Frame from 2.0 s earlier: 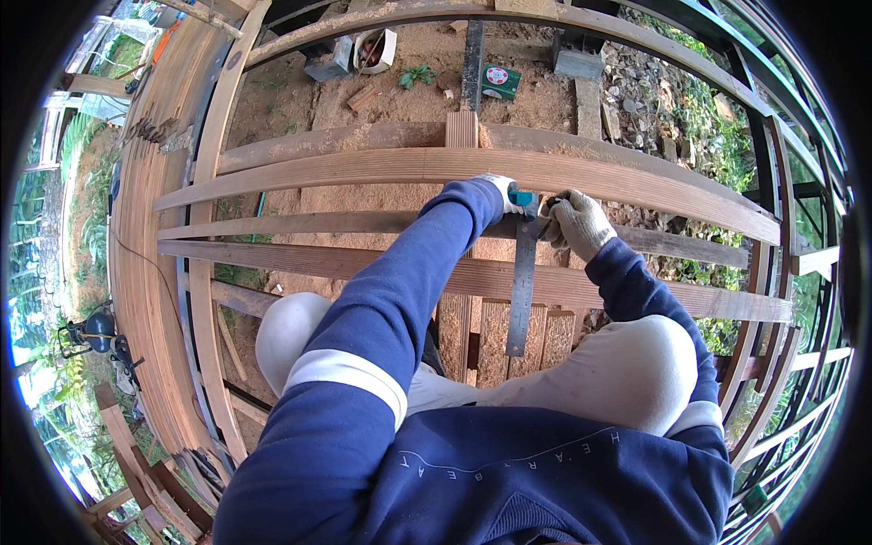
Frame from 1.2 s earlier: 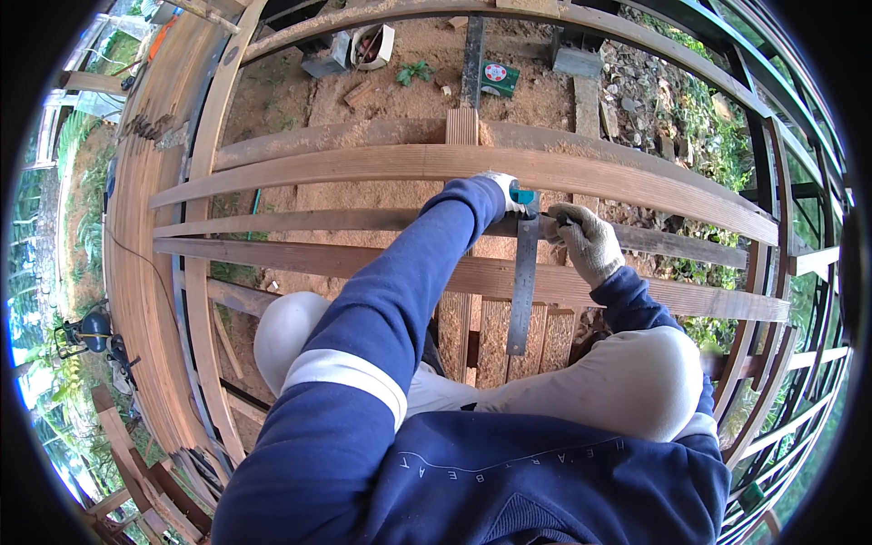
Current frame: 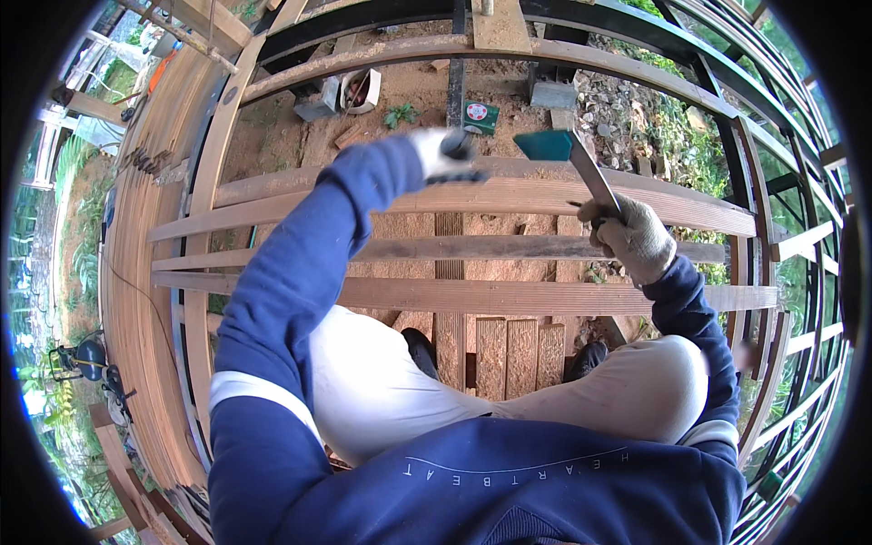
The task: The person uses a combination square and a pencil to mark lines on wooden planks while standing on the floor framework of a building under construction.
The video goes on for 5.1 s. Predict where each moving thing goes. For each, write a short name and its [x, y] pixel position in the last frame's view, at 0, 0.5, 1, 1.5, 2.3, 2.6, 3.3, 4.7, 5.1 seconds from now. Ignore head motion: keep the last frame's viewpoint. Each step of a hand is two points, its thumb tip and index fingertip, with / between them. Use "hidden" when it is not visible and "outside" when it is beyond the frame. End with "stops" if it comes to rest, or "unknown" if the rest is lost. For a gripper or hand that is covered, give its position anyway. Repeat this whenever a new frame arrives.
try square with teal handle: [586, 166] [606, 209] [593, 204] [586, 211] [602, 211] [601, 193] [617, 195] [654, 278] [615, 211]
dark weathered wooden plank: [490, 247] [480, 247] [478, 261] [476, 261] [441, 245] [439, 246] [399, 257] [468, 247] [468, 247]
light brown wooden plank: [490, 196] [490, 196] [490, 196] [490, 196] [490, 196] [490, 196] [490, 196] [478, 213] [478, 207]
left hand: [470, 174]/[469, 164] [408, 255]/[390, 251] [411, 275]/[389, 241] [412, 283]/[393, 240] [420, 263]/[405, 217] [422, 261]/[405, 230] [353, 272]/[348, 247] [424, 218]/[415, 191] [424, 220]/[410, 195]
right hand: [608, 231]/[587, 224] [627, 261]/[617, 254] [614, 251]/[607, 246] [609, 256]/[600, 250] [612, 251]/[603, 243] [609, 236]/[599, 228] [617, 237]/[609, 228] [666, 327]/[661, 312] [613, 258]/[604, 244]

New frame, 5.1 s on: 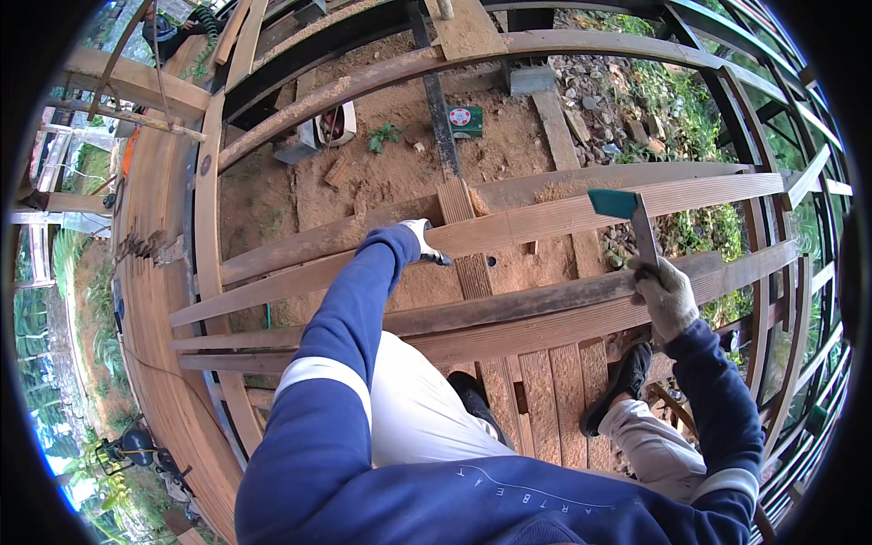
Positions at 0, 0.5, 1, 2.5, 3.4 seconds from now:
try square with teal handle: [642, 232] [593, 211] [515, 229] [495, 239] [494, 239]
pencil: hidden [578, 229] [495, 253] [528, 243] [528, 244]
light brown wooden plank: [495, 230] [497, 237] [485, 223] [507, 213] [507, 213]
left hand: [448, 266]/[425, 239] [448, 274]/[423, 230] [440, 261]/[423, 222] [478, 201]/[467, 194] [479, 200]/[468, 195]
right hand: [645, 281]/[635, 267] [592, 242]/[581, 241] [517, 256]/[506, 259] [514, 281]/[521, 270] [514, 281]/[518, 267]

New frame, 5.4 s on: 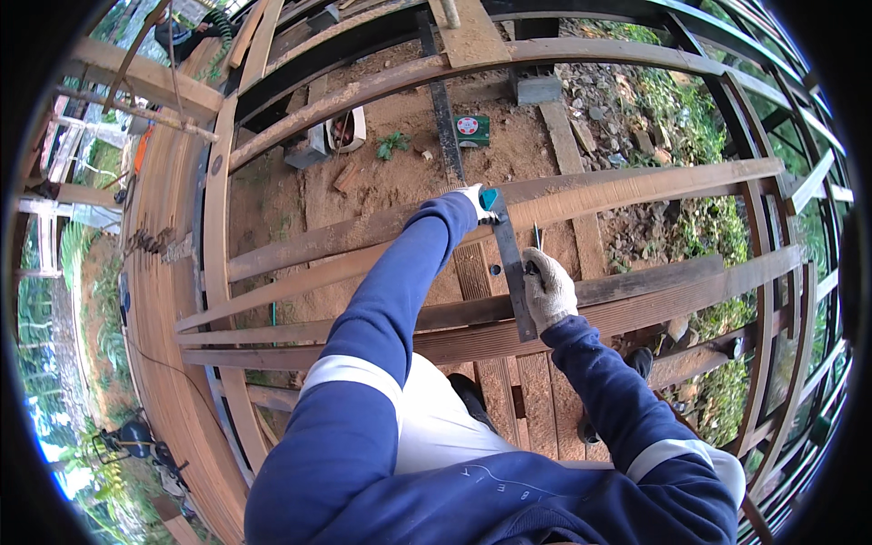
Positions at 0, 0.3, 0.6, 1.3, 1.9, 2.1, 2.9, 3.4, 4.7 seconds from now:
pencil: [537, 240] [535, 228] [532, 226] [525, 234] [525, 220] [525, 215] [540, 223] [527, 216] [520, 216]
right hand: [532, 277]/[529, 252] [543, 260]/[539, 230] [541, 236]/[533, 220] [532, 227]/[529, 223] [530, 224]/[526, 215] [529, 229]/[529, 223] [534, 241]/[530, 250] [535, 224]/[526, 212] [531, 224]/[518, 212]

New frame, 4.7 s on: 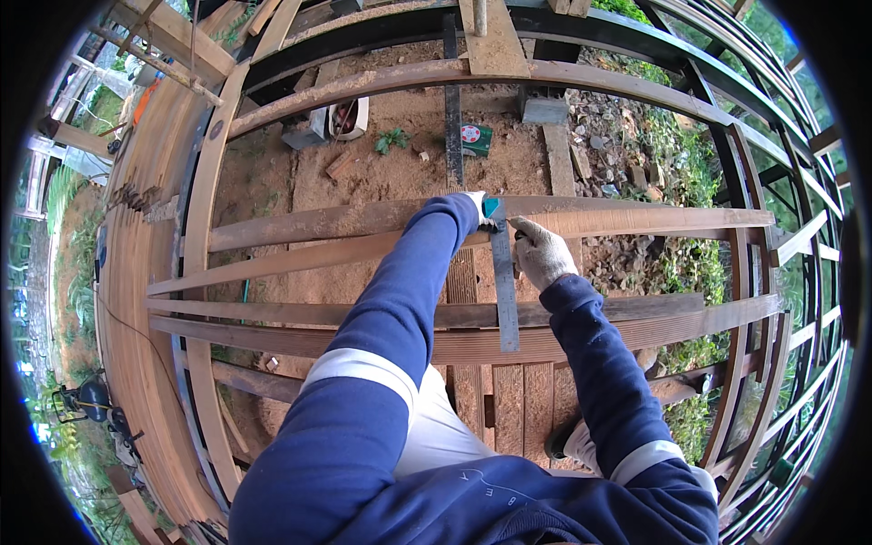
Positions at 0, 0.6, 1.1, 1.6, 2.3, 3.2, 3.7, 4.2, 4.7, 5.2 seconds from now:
try square with teal handle: [501, 253] [500, 254] [501, 255] [499, 255] [598, 211] [633, 311] [636, 284] [623, 283] [617, 275] [508, 252]
pencil: [516, 229] [515, 227] [516, 227] [517, 239] hidden hidden hidden hidden [606, 294] [492, 265]
light brown wooden plank: [504, 226] [504, 226] [504, 226] [504, 226] [504, 226] [479, 240] [476, 250] [479, 243] [482, 227] [479, 245]
left hand: [501, 231]/[483, 205] [497, 226]/[483, 205] [498, 225]/[482, 206] [493, 228]/[480, 203] [549, 145]/[553, 139] [398, 274]/[395, 239] [407, 275]/[403, 234] [403, 278]/[404, 233] [408, 240]/[396, 226] [412, 231]/[402, 229]
right hand: [526, 238]/[515, 224] [524, 238]/[515, 223] [524, 236]/[514, 224] [527, 247]/[518, 239] [582, 242]/[578, 232] [659, 347]/[649, 345] [658, 332]/[646, 330] [647, 332]/[639, 331] [613, 309]/[605, 312] [501, 277]/[492, 278]

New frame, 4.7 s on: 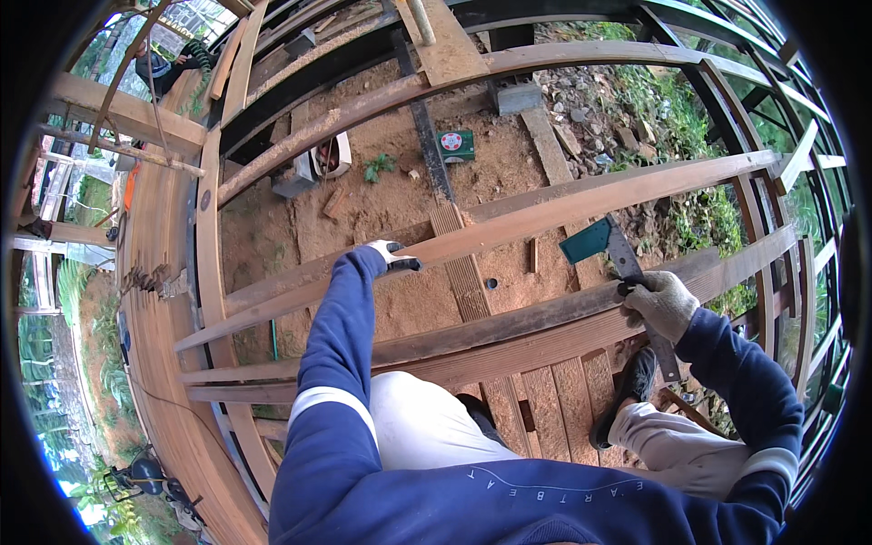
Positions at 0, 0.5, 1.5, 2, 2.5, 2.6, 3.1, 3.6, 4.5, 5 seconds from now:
try square with teal handle: [623, 258] [509, 259] [500, 261] [501, 266] [503, 256] stops
pencil: [616, 279] [496, 277] [527, 268] [524, 268] [538, 262] stops
light brown wooden plank: [481, 236] [482, 254] [496, 241] stops
left hand: [412, 267]/[398, 255] [413, 258]/[404, 257] [473, 251]/[475, 219] [475, 259]/[474, 223] [474, 249]/[473, 220] [469, 246]/[471, 220] [466, 241]/[470, 222] [476, 243]/[473, 224] [468, 246]/[474, 234] [469, 246]/[476, 233]
right hand: [626, 294]/[619, 298] [507, 287]/[499, 290] [507, 306]/[525, 297] [510, 302]/[520, 290] [514, 299]/[528, 276] [513, 298]/[527, 275] [506, 304]/[525, 289] [507, 303]/[525, 280] [515, 298]/[524, 271] [515, 301]/[525, 274]

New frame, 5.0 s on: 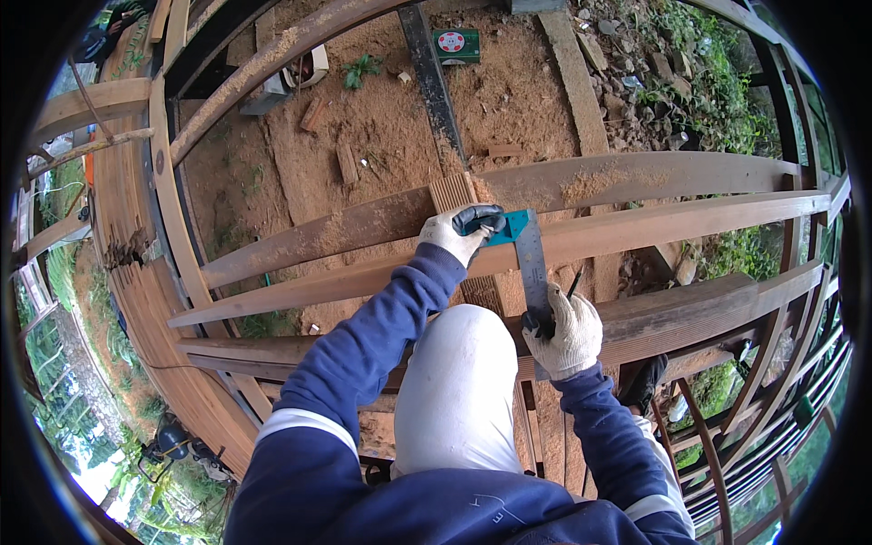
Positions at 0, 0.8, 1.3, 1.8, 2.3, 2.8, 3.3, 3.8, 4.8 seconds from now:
pencil: [574, 285] [572, 291] [574, 289] [571, 289] [577, 278] [573, 269] [555, 250] [552, 258] [587, 268]
right hand: [537, 321]/[554, 290] [537, 320]/[552, 292] [539, 317]/[553, 290] [537, 318]/[552, 292] [563, 316]/[564, 286] [566, 308]/[567, 272] [565, 282]/[566, 247] [563, 285]/[566, 265] [589, 294]/[579, 255]

